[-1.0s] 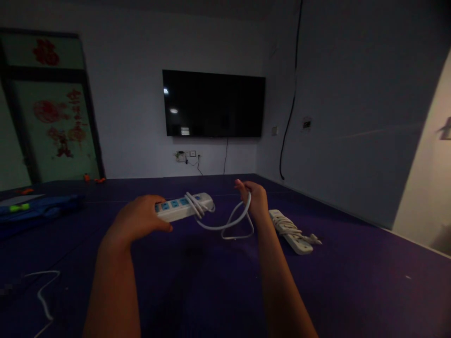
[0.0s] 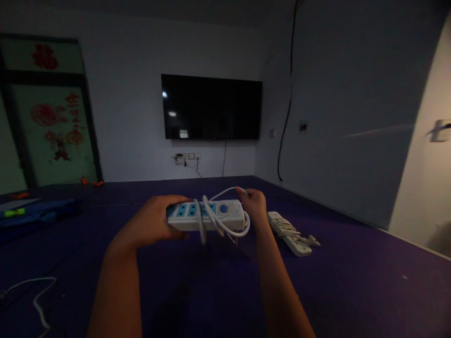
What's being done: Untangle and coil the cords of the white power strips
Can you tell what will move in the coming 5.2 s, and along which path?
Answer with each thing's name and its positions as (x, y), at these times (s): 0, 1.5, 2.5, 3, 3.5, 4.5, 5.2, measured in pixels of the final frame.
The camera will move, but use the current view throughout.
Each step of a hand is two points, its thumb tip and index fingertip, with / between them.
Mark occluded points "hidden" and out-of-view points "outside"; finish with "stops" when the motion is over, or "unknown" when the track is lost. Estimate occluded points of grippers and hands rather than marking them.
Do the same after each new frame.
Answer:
white power strip with blue sockets: (206, 215) (159, 165) (172, 169) (193, 179) (206, 208) (180, 182) (209, 223)
left hand: (187, 235)/(194, 205) (172, 183)/(157, 177) (179, 192)/(165, 177) (193, 201)/(183, 185) (194, 233)/(195, 205) (179, 200)/(165, 184) (192, 243)/(196, 216)
right hand: (237, 189)/(241, 201) (253, 186)/(253, 197) (223, 214)/(222, 216) (205, 210)/(203, 191) unknown

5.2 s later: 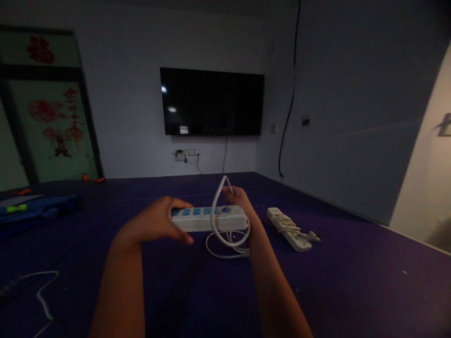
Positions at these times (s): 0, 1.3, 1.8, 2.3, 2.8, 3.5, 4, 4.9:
white power strip with blue sockets: (209, 219) (166, 164) (183, 178) (159, 201) (165, 183) (179, 169) (192, 212) (213, 187)
left hand: (191, 238)/(195, 212) (171, 185)/(153, 171) (176, 197)/(163, 176) (146, 218)/(140, 196) (163, 199)/(151, 184) (182, 190)/(165, 177) (175, 222)/(185, 209) (203, 211)/(198, 192)
right hand: (223, 192)/(218, 198) (203, 195)/(202, 181) (210, 189)/(207, 198) (231, 184)/(229, 193) (228, 182)/(226, 191) (196, 201)/(204, 215) (194, 209)/(194, 208) (204, 192)/(201, 193)

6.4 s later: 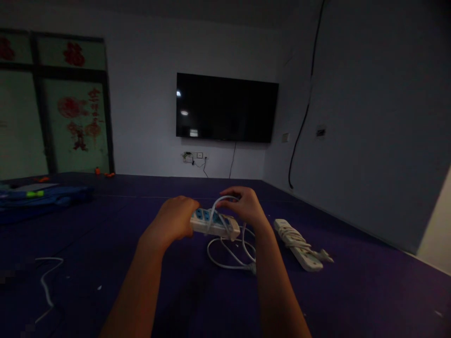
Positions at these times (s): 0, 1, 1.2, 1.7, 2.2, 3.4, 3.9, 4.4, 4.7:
white power strip with blue sockets: (213, 223) (222, 190) (215, 170) (182, 173) (209, 205) (220, 240) (221, 189) (194, 167) (189, 185)
left hand: (186, 230)/(196, 220) (209, 213)/(204, 183) (209, 196)/(197, 175) (173, 190)/(165, 177) (190, 213)/(199, 202) (191, 262)/(204, 233) (211, 211)/(204, 187) (186, 186)/(174, 171) (171, 197)/(174, 179)
right hand: (217, 204)/(220, 196) (216, 198)/(221, 209) (209, 198)/(208, 209) (200, 209)/(203, 214) (210, 193)/(216, 195) (208, 204)/(213, 207) (208, 200)/(210, 205) (207, 211)/(200, 213) (204, 208)/(205, 212)

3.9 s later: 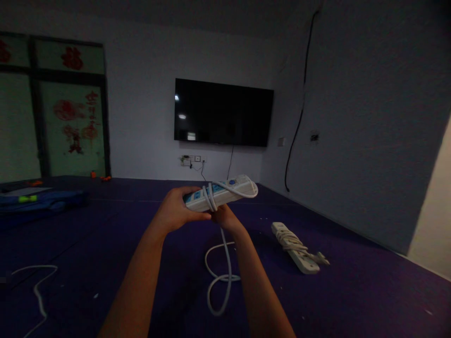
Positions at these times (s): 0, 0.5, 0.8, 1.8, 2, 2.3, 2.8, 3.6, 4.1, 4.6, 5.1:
white power strip with blue sockets: (219, 193) (192, 172) (187, 190) (218, 210) (214, 200) (202, 214) (185, 234) (210, 275) (201, 243) (183, 231) (202, 253)
left hand: (210, 216)/(203, 192) (185, 191)/(173, 176) (169, 202)/(173, 184) (203, 234)/(208, 208) (203, 223)/(201, 198) (197, 233)/(188, 215) (171, 252)/(170, 232) (189, 279)/(198, 256) (182, 257)/(179, 237) (169, 248)/(165, 233) (175, 262)/(190, 243)
right hand: (207, 204)/(208, 210) (205, 216)/(198, 217) (202, 212)/(203, 217) (217, 206)/(214, 206) (212, 206)/(209, 207) (210, 233)/(203, 229) (207, 262)/(199, 259) (220, 246)/(214, 238) (218, 251)/(211, 249) (213, 261)/(203, 253) (215, 252)/(217, 238)

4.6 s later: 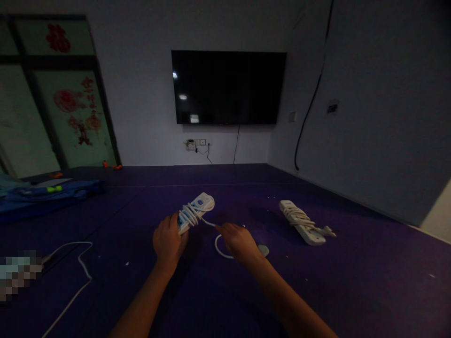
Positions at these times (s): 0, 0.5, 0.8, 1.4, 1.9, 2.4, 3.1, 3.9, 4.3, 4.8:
white power strip with blue sockets: (195, 212) (214, 230) (217, 239) (225, 247) (211, 221) (198, 214) (232, 254) (212, 220) (194, 210) (209, 225)
left hand: (184, 227)/(178, 214) (190, 238)/(202, 222) (194, 241)/(205, 226) (208, 254)/(214, 234) (200, 235)/(198, 221) (187, 228)/(183, 216) (207, 255)/(219, 238) (208, 239)/(203, 228) (189, 227)/(181, 217) (192, 235)/(196, 221)
right hand: (224, 236)/(215, 230) (226, 229)/(227, 217) (228, 230)/(233, 218) (231, 224)/(237, 227) (224, 227)/(222, 231) (213, 245)/(210, 245) (234, 224)/(237, 222) unknown

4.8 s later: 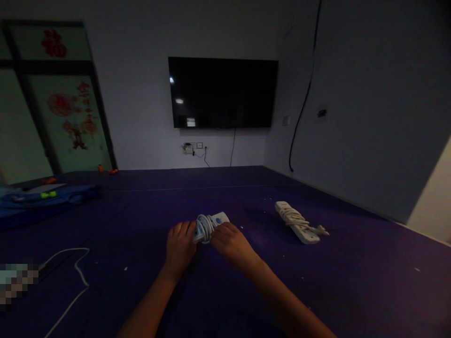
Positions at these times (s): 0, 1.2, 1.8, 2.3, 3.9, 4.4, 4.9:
white power strip with blue sockets: (208, 227) (214, 240) (203, 217) (210, 229) (328, 222) stops
left hand: (191, 237)/(195, 223) (205, 252)/(209, 222) (206, 233)/(192, 218) (209, 236)/(216, 239) (221, 247)/(220, 242) stops
right hand: (213, 244)/(209, 246) (220, 231)/(212, 217) (204, 244)/(207, 248) (209, 242)/(210, 228) (331, 221)/(330, 222) (325, 224)/(326, 222) (359, 210)/(353, 202)

